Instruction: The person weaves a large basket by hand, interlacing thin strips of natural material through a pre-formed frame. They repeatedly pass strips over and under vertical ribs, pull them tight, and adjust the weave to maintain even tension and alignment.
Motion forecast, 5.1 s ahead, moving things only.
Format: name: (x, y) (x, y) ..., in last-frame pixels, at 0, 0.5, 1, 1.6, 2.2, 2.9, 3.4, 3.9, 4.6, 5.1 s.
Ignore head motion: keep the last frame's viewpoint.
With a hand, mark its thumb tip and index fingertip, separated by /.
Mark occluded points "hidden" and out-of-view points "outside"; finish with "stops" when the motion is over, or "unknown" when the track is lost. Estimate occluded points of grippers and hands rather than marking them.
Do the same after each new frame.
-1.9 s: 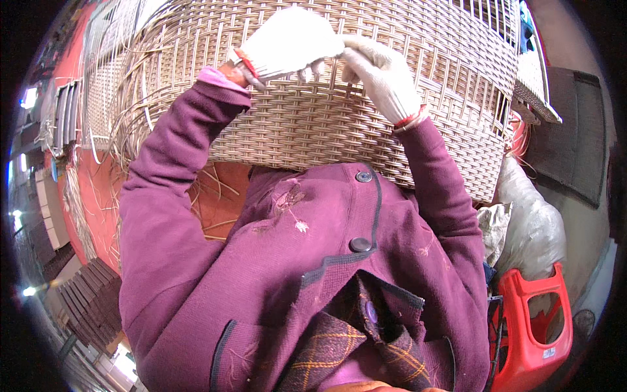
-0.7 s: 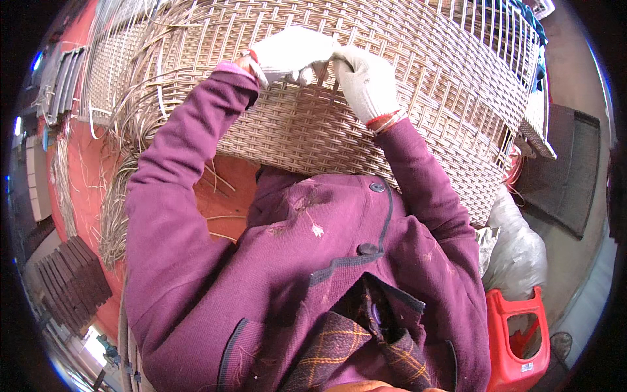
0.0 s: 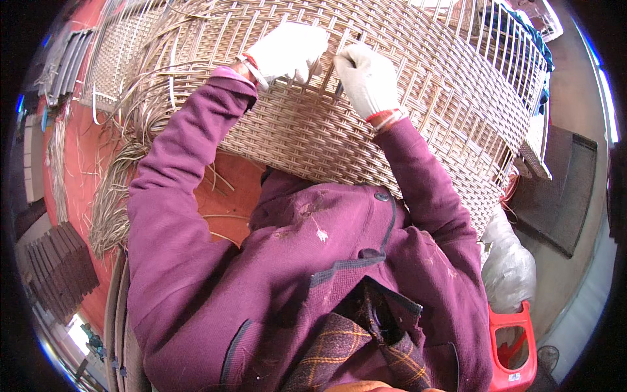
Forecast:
tan wicker strip: (331, 55) (298, 36) (304, 41) (282, 21) (276, 32) (244, 17) (248, 30) (218, 11) (215, 35) (206, 15)
left hand: (324, 50)/(326, 52) (280, 30)/(290, 30) (287, 35)/(297, 37) (281, 35)/(269, 44) (258, 29)/(271, 20) (239, 34)/(233, 32) (240, 27)/(244, 31) (203, 25)/(202, 26) (210, 26)/(206, 25) (170, 41)/(176, 29)
right hand: (340, 58)/(339, 61) (305, 46)/(304, 46) (310, 49)/(317, 56) (288, 32)/(287, 29) (277, 38)/(285, 42) (248, 25)/(245, 20) (243, 36)/(252, 38) (222, 17)/(220, 11) (215, 42)/(217, 42) (244, 61)/(239, 44)

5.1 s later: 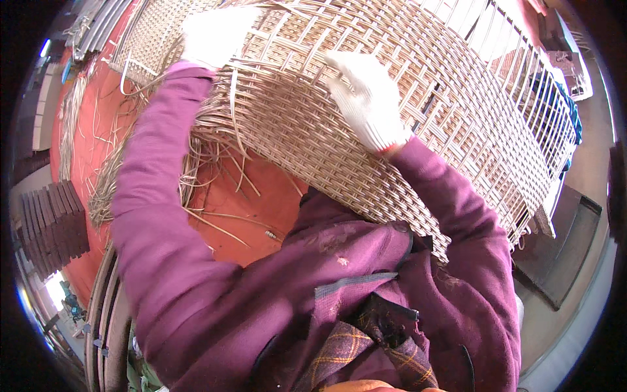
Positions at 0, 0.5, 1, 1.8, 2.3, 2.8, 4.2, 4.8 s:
tan wicker strip: (279, 10) (324, 59) (351, 95) (515, 233) (532, 254) (536, 261) (522, 268) (511, 219)
left hand: (233, 27)/(242, 15) (246, 35)/(256, 26) (236, 27)/(239, 23) (236, 25)/(234, 19) (240, 22)/(232, 23) (243, 19)/(232, 22) (515, 221)/(514, 215) (512, 219)/(509, 216)
right hand: (330, 82)/(329, 61) (391, 154)/(405, 128) (423, 160)/(440, 143) (518, 242)/(518, 239) (542, 278)/(540, 279) (554, 296)/(552, 293) (517, 231)/(517, 227) (510, 224)/(511, 221)

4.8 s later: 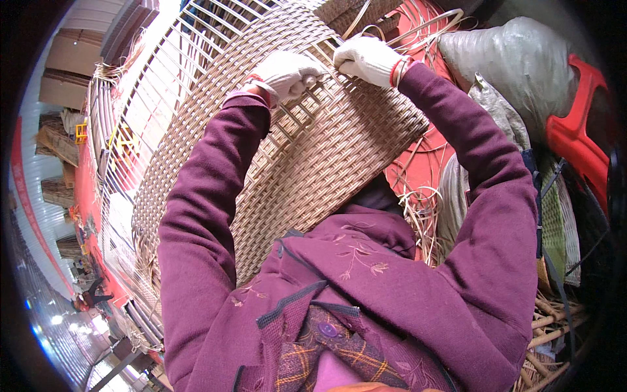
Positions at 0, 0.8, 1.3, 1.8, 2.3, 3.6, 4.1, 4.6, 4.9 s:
tan wicker strip: (329, 71) (336, 69) (351, 54) (361, 61) (364, 67) (367, 13) (371, 28) (349, 45) (315, 77)
left hand: (321, 76)/(320, 79) (310, 78)/(321, 73) (340, 66)/(329, 62) (348, 69)/(340, 67) (329, 54)/(321, 56) (334, 54)/(327, 61) (324, 73)/(323, 66) (167, 260)/(162, 251) (177, 273)/(174, 272)
right hand: (342, 68)/(340, 64) (352, 76)/(354, 71) (376, 42)/(364, 32) (372, 53)/(371, 50) (388, 51)/(387, 49) outside (417, 7)/outside (330, 72)/(329, 65) (334, 82)/(330, 76)

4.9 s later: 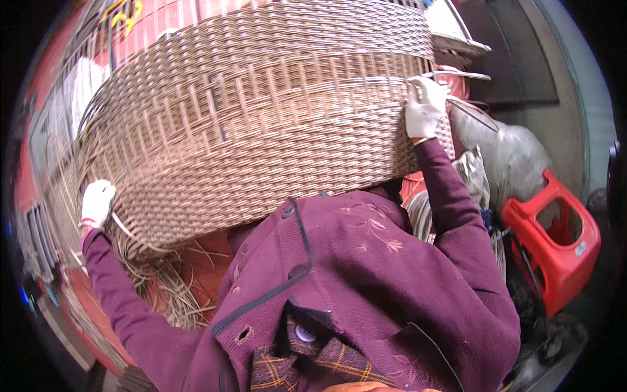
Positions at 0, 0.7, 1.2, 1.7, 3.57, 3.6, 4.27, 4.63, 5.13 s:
tan wicker strip: (431, 80) (421, 84) (234, 135) (221, 146) (217, 155) (218, 155) (217, 148) (193, 153) (287, 123)
left hand: (110, 188)/(107, 185) (107, 177)/(103, 173) (48, 197)/(45, 190) (112, 170)/(109, 161) (98, 167)/(89, 165) (105, 167)/(96, 165) (108, 186)/(107, 177) (73, 262)/(72, 260) (200, 103)/(201, 95)
right hand: (414, 89)/(416, 83) (426, 91)/(424, 85) (426, 93)/(424, 84) (412, 91)/(410, 81) (362, 94)/(354, 85) (361, 94)/(354, 85) (359, 93)/(352, 87) (358, 94)/(350, 85) (349, 98)/(347, 86)

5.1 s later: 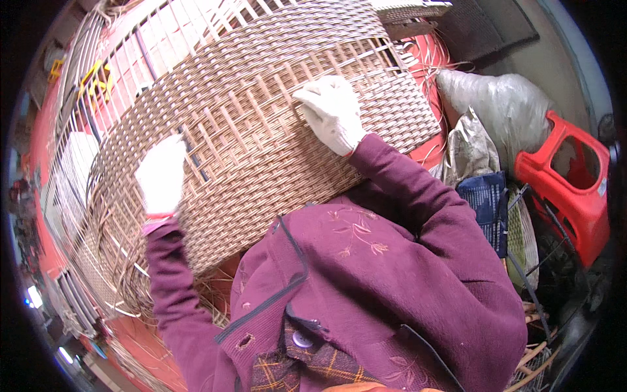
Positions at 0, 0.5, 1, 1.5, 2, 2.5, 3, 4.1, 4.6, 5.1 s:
tan wicker strip: (253, 149) (350, 97) (334, 98) (345, 96) (343, 110) (319, 119) (310, 119) (245, 160) (202, 181) (203, 182)
left hand: (176, 153)/(175, 145) (322, 89)/(314, 83) (309, 113)/(301, 115) (325, 110)/(313, 120) (323, 130)/(312, 140) (321, 127)/(312, 132) (172, 180)/(170, 170) (200, 183)/(198, 187) (196, 186)/(195, 197) (197, 190)/(195, 198)
right hand: (305, 106)/(297, 97) (384, 78)/(382, 66) (362, 82)/(356, 70) (367, 84)/(363, 78) (372, 92)/(370, 90) (328, 121)/(319, 117) (324, 120)/(327, 117) (325, 113)/(324, 111) (211, 175)/(203, 174) (209, 180)/(212, 174)

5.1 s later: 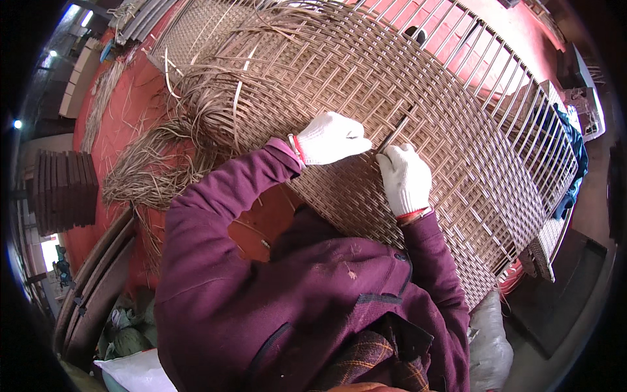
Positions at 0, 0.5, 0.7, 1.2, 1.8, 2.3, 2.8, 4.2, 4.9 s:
tan wicker strip: (375, 151) (361, 143) (361, 144) (346, 137) hidden hidden hidden hidden hidden
tan wicker strip: hidden hidden hidden hidden (507, 252) (503, 246) (501, 237) (500, 191) (401, 106)
left hand: (365, 147)/(353, 143) (256, 79)/(257, 77) (257, 73)/(254, 76) (244, 70)/(239, 74) (434, 163)/(438, 159) (471, 215)/(473, 207) (479, 216)/(483, 210) (500, 192)/(500, 186) (268, 57)/(274, 50)
right hand: (381, 158)/(387, 159) (385, 158)/(388, 159) (383, 158)/(387, 158) (381, 159)/(385, 157) (446, 228)/(452, 220) (503, 253)/(503, 255) (504, 250)/(508, 252) (486, 194)/(488, 186) (491, 194)/(489, 193)

